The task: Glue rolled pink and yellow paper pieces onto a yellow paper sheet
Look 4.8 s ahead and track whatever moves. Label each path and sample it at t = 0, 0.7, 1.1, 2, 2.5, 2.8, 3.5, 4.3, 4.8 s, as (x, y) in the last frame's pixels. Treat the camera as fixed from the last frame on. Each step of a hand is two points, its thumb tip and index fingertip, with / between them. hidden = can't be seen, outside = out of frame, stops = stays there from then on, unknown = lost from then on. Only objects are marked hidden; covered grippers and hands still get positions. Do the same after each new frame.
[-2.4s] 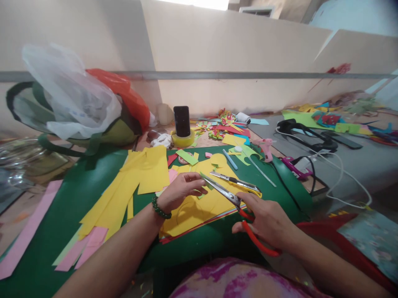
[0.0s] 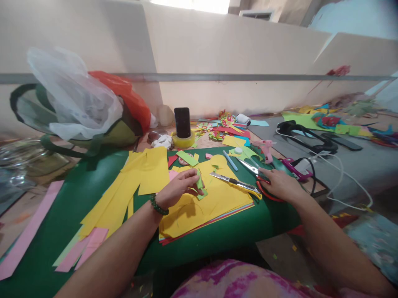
small green paper cutout: (200, 180) (204, 185) (203, 179) (201, 176) (201, 173) (199, 173) (207, 175) stops
small folded green paper piece: (202, 195) (202, 195) (202, 195) (202, 195) (202, 195) (202, 195) (199, 193) (205, 174) (203, 174)
left hand: (205, 176)/(198, 182) (211, 186)/(203, 190) (205, 174)/(203, 175) (205, 175)/(201, 175) (200, 172)/(193, 163) (196, 169)/(191, 171) (202, 202)/(200, 182) (210, 180)/(205, 180) (207, 174)/(197, 179)
right hand: (264, 178)/(259, 174) (223, 158)/(220, 150) (202, 178)/(204, 172) (201, 177)/(204, 165) (204, 178)/(205, 166) (205, 175)/(207, 164) (205, 190)/(207, 191) (203, 178)/(210, 182) (201, 182)/(206, 185)

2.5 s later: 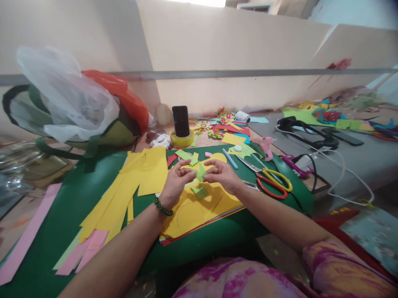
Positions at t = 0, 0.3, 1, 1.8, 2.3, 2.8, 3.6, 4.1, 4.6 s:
scissors with red and yellow handles: (261, 173) (261, 173) (261, 173) (261, 173) (261, 173) (261, 173) (261, 173) (271, 166) hidden
small folded green paper piece: (200, 192) (200, 192) (198, 193) (204, 175) (201, 175) (202, 174) (197, 173) (190, 166) (198, 172)
left hand: (199, 172)/(192, 162) (195, 168)/(191, 171) (202, 201)/(199, 182) (209, 179)/(204, 179) (206, 174)/(197, 179) (208, 177)/(197, 181) (205, 174)/(195, 177) (196, 168)/(189, 168) (205, 177)/(194, 179)
right hand: (203, 177)/(205, 165) (205, 174)/(207, 163) (205, 189)/(207, 191) (203, 178)/(210, 182) (201, 182)/(205, 185) (205, 179)/(207, 183) (270, 180)/(269, 175) (275, 177)/(276, 165) unknown

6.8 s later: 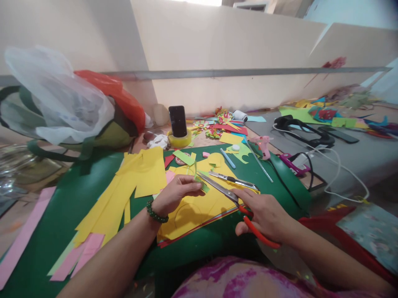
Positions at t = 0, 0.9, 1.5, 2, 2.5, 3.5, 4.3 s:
scissors with red and yellow handles: (241, 203) (245, 208) (241, 207) (259, 171) stops
small folded green paper piece: (202, 184) (202, 185) (207, 191) (201, 184) (195, 175) stops
left hand: (206, 185)/(203, 190) (206, 186)/(202, 190) (209, 191)/(206, 195) (206, 182)/(197, 188) (200, 175)/(197, 177) (201, 174)/(197, 175) (194, 175)/(189, 158)
right hand: (230, 232)/(229, 193) (238, 239)/(231, 203) (231, 234)/(227, 199) (252, 176)/(255, 170) (243, 171)/(241, 169) (199, 178)/(200, 170) (201, 180)/(201, 171)

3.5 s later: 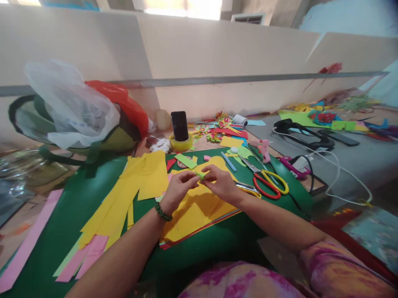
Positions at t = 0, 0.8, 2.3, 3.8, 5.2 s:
scissors with red and yellow handles: (259, 173) (259, 173) (259, 173) (259, 173) (252, 189)
left hand: (203, 177)/(199, 178) (196, 177)/(191, 161) (199, 177)/(199, 175) (203, 177)/(198, 182) (202, 174)/(194, 181)
right hand: (201, 181)/(202, 173) (203, 182)/(202, 174) (198, 181)/(195, 162) (197, 180)/(195, 163) (268, 212)/(242, 183)

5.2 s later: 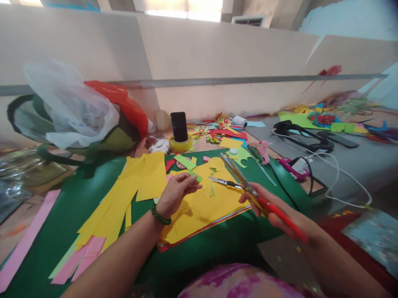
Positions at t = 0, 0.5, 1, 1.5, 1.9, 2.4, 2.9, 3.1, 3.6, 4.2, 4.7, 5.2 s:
scissors with red and yellow handles: (250, 190) (235, 202) (234, 202) (235, 203) (236, 203) (237, 203) (236, 203) (236, 203) (235, 204) (235, 205) (260, 169) (262, 177)
small folded green paper piece: (192, 175) (195, 176) (196, 177) (197, 178) (197, 178) (198, 179) (199, 183) (198, 183) (200, 185) (202, 188) (199, 183) (200, 180)
left hand: (200, 175)/(193, 182) (202, 179)/(199, 181) (203, 180)/(201, 182) (203, 180)/(200, 184) (203, 180)/(199, 185) (204, 181)/(198, 185) (204, 184)/(199, 187) (204, 184)/(200, 187) (204, 186)/(200, 189) (205, 188)/(202, 192) (202, 181)/(196, 186) (199, 181)/(198, 179)
right hand: (266, 214)/(240, 185) (229, 233)/(224, 193) (229, 231)/(225, 196) (229, 228)/(225, 197) (230, 229)/(226, 197) (231, 225)/(227, 197) (230, 228)/(229, 196) (230, 228)/(229, 196) (230, 228)/(230, 197) (227, 225)/(228, 200) (257, 176)/(262, 169) (224, 170)/(221, 173)

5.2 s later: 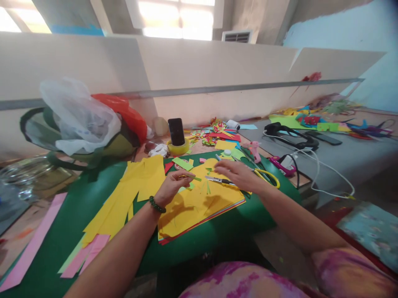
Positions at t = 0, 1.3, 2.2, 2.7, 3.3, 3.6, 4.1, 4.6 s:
small green paper cutout: hidden (188, 183) (190, 174) (199, 165) (205, 147) hidden hidden hidden
small folded green paper piece: (197, 178) (204, 157) hidden hidden hidden hidden hidden hidden
pale green paper strip: (182, 189) hidden hidden (185, 177) (155, 175) (152, 174) (147, 173) (137, 192)
left hand: (196, 179)/(195, 177) (198, 185)/(192, 178) (178, 170)/(180, 167) (179, 180)/(182, 178) (150, 167)/(153, 163) (136, 169)/(137, 163) (143, 171)/(144, 163) (149, 172)/(142, 171)
right hand: (218, 168)/(215, 171) (201, 159)/(205, 160) (192, 180)/(188, 173) (197, 166)/(198, 166) (202, 149)/(204, 146) (187, 178)/(191, 176) (229, 185)/(226, 182) (226, 177)/(223, 168)

